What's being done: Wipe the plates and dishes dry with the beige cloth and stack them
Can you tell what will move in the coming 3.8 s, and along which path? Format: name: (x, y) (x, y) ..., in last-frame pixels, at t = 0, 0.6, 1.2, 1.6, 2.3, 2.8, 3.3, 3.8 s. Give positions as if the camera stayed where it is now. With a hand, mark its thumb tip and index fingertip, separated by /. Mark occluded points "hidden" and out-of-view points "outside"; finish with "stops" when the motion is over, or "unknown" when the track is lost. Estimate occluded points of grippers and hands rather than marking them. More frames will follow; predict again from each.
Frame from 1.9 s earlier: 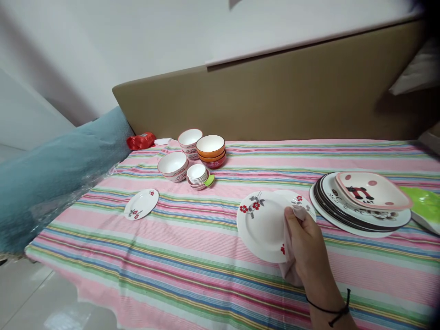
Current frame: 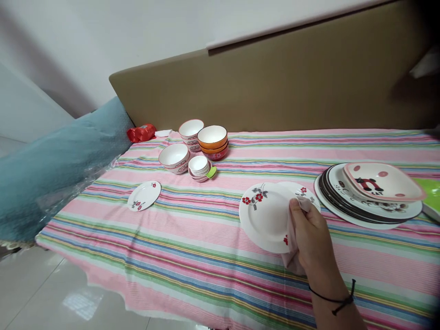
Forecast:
white plate with red flowers: (271, 217) (275, 215) (266, 209) (246, 200) (271, 210) (317, 298) (300, 305) (290, 270)
beige cloth: (296, 238) (299, 239) (292, 214) (283, 223) (277, 211) (354, 284) (346, 323) (319, 273)
right hand: (292, 200)/(289, 207) (299, 197)/(293, 205) (284, 200)/(281, 188) (242, 214)/(243, 192) (272, 224)/(266, 210) (276, 309)/(295, 241) outside/(284, 273) (260, 307)/(271, 243)

